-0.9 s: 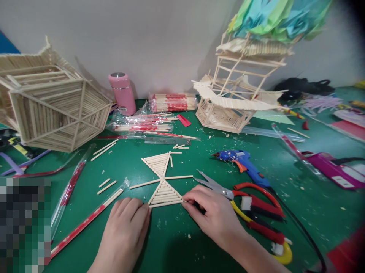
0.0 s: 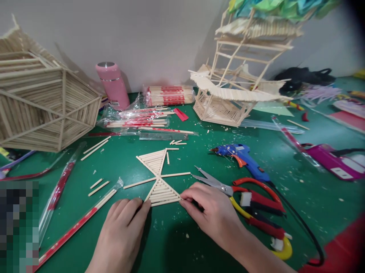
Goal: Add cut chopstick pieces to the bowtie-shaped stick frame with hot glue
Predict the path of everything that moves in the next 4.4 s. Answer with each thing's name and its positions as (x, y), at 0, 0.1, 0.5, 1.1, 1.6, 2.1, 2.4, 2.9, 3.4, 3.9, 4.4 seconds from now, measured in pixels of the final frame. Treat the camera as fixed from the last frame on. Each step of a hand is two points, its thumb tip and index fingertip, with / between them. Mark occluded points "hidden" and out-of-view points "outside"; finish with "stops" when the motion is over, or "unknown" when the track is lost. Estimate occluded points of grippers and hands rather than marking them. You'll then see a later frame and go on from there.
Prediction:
red and black handled cutters: (259, 212) (259, 212) (259, 212) (259, 212) (259, 212) (259, 212) (259, 212) (259, 212) (261, 213) (262, 201) (264, 203)
left hand: (140, 215)/(150, 203) (140, 215)/(151, 202) (140, 214)/(151, 201) (144, 211)/(145, 207) (142, 209)/(146, 209) (143, 208)/(147, 210) (144, 209)/(147, 212) (144, 210)/(146, 211) (140, 210)/(141, 203) (139, 213)/(144, 206) (142, 211)/(147, 207)
right hand: (183, 198)/(181, 202) (184, 198)/(181, 202) (183, 199)/(182, 202) (184, 198)/(182, 203) (183, 198)/(182, 203) (183, 198)/(182, 202) (183, 198)/(182, 203) (183, 199)/(182, 204) (254, 199)/(250, 190) (256, 187)/(254, 184) (176, 200)/(169, 194)

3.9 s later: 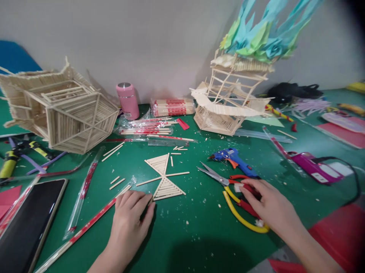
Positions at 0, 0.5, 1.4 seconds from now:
right hand: (243, 186)/(243, 184) (179, 193)/(174, 189) (179, 191)/(174, 190)

